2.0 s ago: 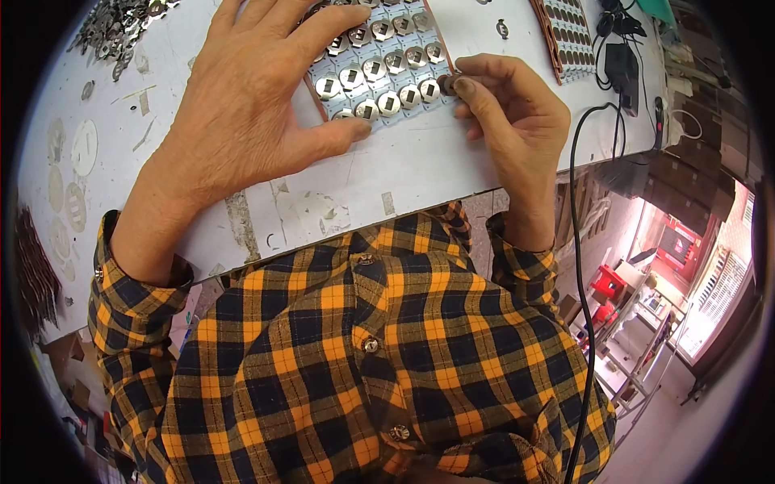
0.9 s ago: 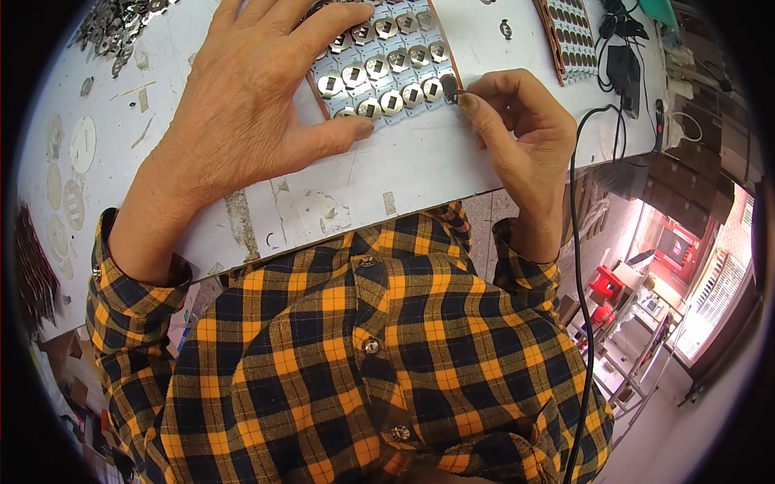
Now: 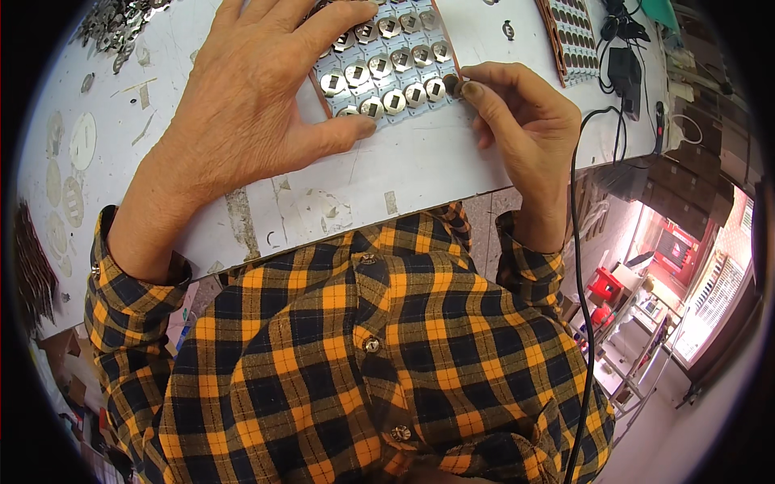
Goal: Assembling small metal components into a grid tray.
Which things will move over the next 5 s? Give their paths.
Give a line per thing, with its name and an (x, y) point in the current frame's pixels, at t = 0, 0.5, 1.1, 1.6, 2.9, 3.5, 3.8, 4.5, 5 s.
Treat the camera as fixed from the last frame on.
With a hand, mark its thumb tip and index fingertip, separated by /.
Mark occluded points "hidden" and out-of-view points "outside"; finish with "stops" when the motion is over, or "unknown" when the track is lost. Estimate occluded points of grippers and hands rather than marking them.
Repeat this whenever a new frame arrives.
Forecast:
grid tray filled with metal discs: (377, 58) (377, 58) (376, 57) (379, 55) (358, 29) (355, 75) (346, 72) (141, 46) hidden
grid tray with dark round pads: (573, 35) (573, 35) (573, 35) (573, 35) (573, 35) (558, 14) (561, 15) (467, 84) (415, 71)
slotted metal disc: (452, 85) (451, 85) (448, 87) (448, 84) (394, 83) (360, 187) (347, 192) (176, 206) hidden
right hand: (473, 87)/(468, 71) (462, 86)/(461, 69) (453, 92)/(451, 81) (453, 92)/(454, 78) (457, 96)/(453, 79) (535, 37)/(584, 22) (540, 32)/(596, 21) (451, 137)/(522, 70) (400, 136)/(462, 59)

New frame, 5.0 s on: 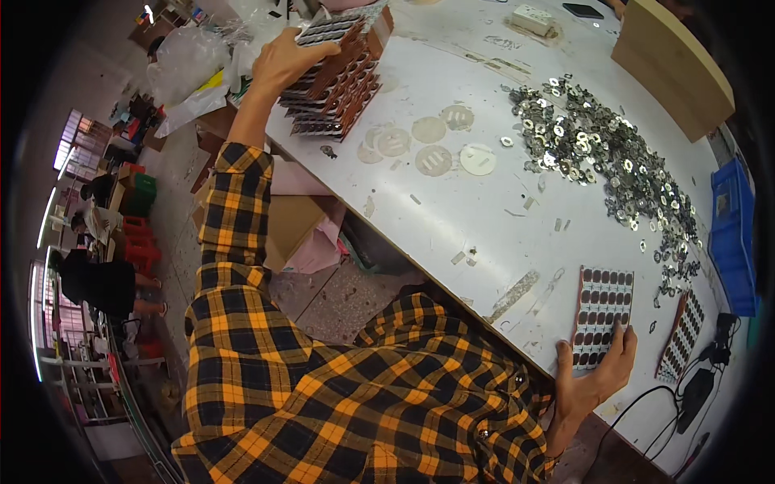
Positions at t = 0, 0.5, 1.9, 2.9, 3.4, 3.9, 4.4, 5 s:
grid tray filled with metal discs: (329, 29) (322, 65) hidden hidden hidden hidden hidden hidden
grid tray with dark round pads: (602, 318) (584, 305) (603, 333) (606, 329) (606, 329) (595, 338) stops
slotted metal disc: (653, 327) (653, 327) (648, 347) (616, 313) (618, 322) (603, 292) stops
left hand: (334, 52)/(296, 28) (318, 44)/(286, 14) (561, 359)/(604, 329) (609, 313)/(602, 317) (570, 351)/(583, 337) (550, 379)/(576, 351) (561, 375)/(570, 354) (561, 375)/(570, 354)
right hand: (568, 344)/(624, 327) (554, 339)/(614, 318) (651, 341)/(648, 338) (627, 320)/(615, 313) (611, 332)/(617, 316) (607, 300)/(611, 291) (604, 299)/(610, 294) (602, 301)/(605, 295)

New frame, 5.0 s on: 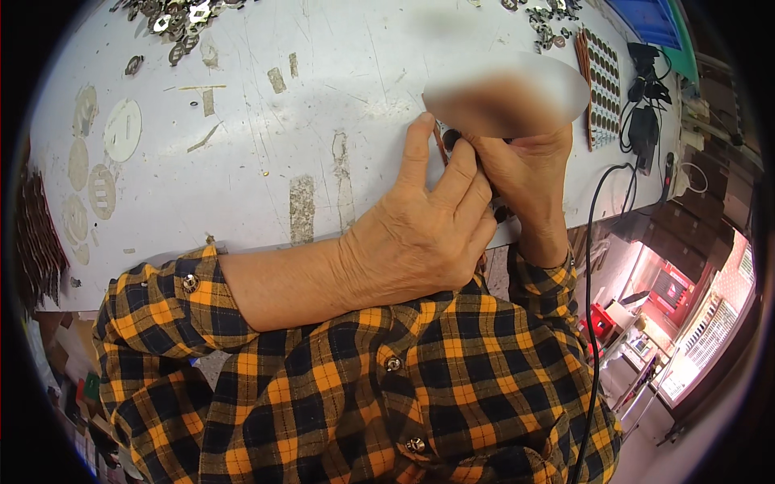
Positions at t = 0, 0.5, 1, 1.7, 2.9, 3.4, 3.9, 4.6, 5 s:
slotted metal disc: hidden hidden (548, 66) (555, 89) (475, 105) (465, 106) stops
slotted metal disc: hidden hidden hidden (536, 47) (536, 47) (536, 47) (536, 47) (531, 43) (540, 65)
left hand: (465, 233)/(458, 204) (451, 244)/(458, 205) (462, 231)/(459, 204) (466, 228)/(460, 205) (454, 238)/(464, 201) stops
right hand: (453, 109)/(453, 100) (448, 116)/(442, 105) (539, 76)/(544, 59) (562, 83)/(552, 72) (487, 105)/(475, 95) (477, 100)/(469, 86) (471, 109)/(469, 100) (531, 46)/(534, 39) (542, 69)/(541, 64)

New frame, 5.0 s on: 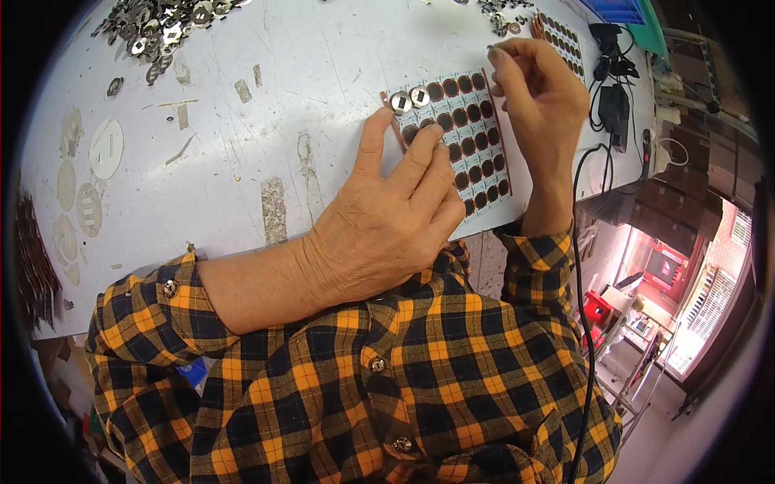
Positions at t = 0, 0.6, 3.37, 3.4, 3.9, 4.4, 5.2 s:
slotted metal disc: (493, 51) (437, 92) stops
right hand: (496, 55)/(496, 50) (443, 96)/(443, 79) (458, 89)/(459, 73) (456, 91)/(457, 74) (455, 99)/(458, 83) (455, 101)/(453, 84) (490, 54)/(495, 46)

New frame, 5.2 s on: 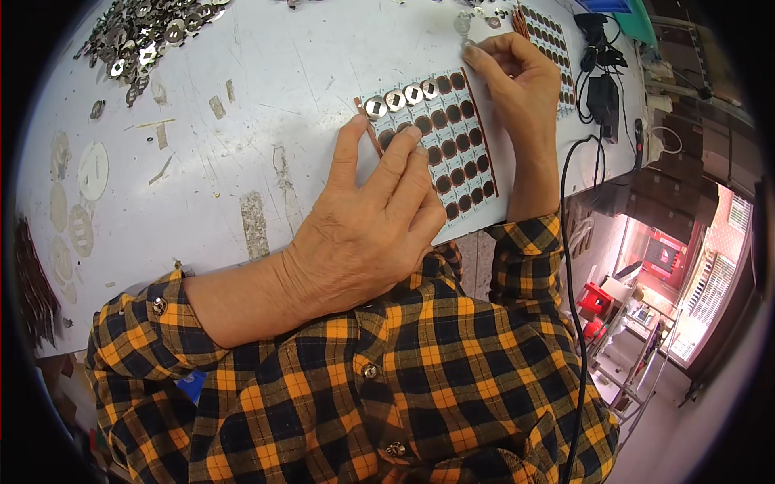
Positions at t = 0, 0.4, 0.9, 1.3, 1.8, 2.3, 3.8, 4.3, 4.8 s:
grid tray with dark round pads: (429, 151) (429, 151) (429, 151) (429, 150) (432, 151) (431, 149) (429, 148) (426, 149) (420, 122)
slotted metal disc: (375, 106) (375, 106) (375, 106) (375, 106) (375, 106) (375, 106) (375, 106) (375, 106) (359, 80)
slotted metal disc: (395, 99) (395, 99) (395, 99) (395, 99) (395, 99) (395, 99) (395, 99) (395, 99) (378, 73)
slotted metal disc: (413, 93) (413, 93) (413, 93) (413, 93) (413, 93) (413, 93) (413, 93) (413, 93) (397, 65)
slotted metal disc: (430, 88) (430, 88) (430, 88) (430, 88) (430, 88) (430, 88) (430, 88) (430, 88) (415, 59)
slotted metal disc: (467, 47) (460, 82) (446, 85) (444, 84) (446, 84) (444, 82) (444, 82) (444, 82) (431, 54)
slotted metal disc: (463, 23) (463, 23) (463, 23) (463, 23) (463, 23) (464, 22) (461, 79) (454, 80) (445, 49)
right hand: (470, 50)/(476, 42) (470, 82)/(459, 69) (459, 83)/(448, 73) (455, 81)/(448, 71) (454, 89)/(448, 76) (466, 34)/(468, 31) (466, 85)/(465, 72) (464, 77)/(458, 67) (486, 24)/(488, 22)

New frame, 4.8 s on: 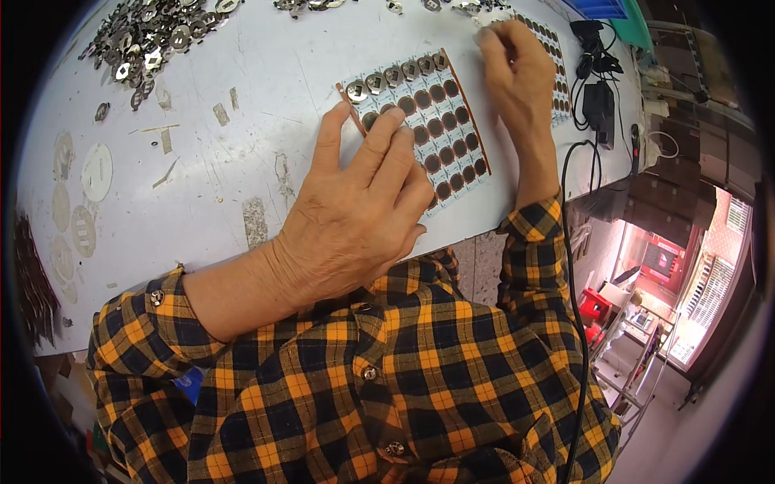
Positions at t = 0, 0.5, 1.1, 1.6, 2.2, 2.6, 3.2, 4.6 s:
slotted metal disc: (357, 91) (371, 82) stops
slotted metal disc: (375, 83) (390, 77) stops
slotted metal disc: (483, 24) (433, 82) (378, 119) (388, 113) stops
slotted metal disc: hidden hidden hidden hidden hidden (490, 31) (405, 103) (405, 106)
left hand: (412, 231)/(408, 182) (409, 217)/(411, 180) (412, 231)/(417, 196) (413, 226)/(414, 200) (410, 222)/(412, 200) (409, 213)/(413, 197) (410, 215)/(412, 196) (417, 226)/(407, 207)
right hand: (481, 34)/(483, 31) (440, 87)/(427, 62) (391, 118)/(387, 110) (399, 114)/(399, 100) (405, 116)/(393, 102) (493, 30)/(495, 18) (424, 104)/(413, 99) (412, 111)/(409, 95)

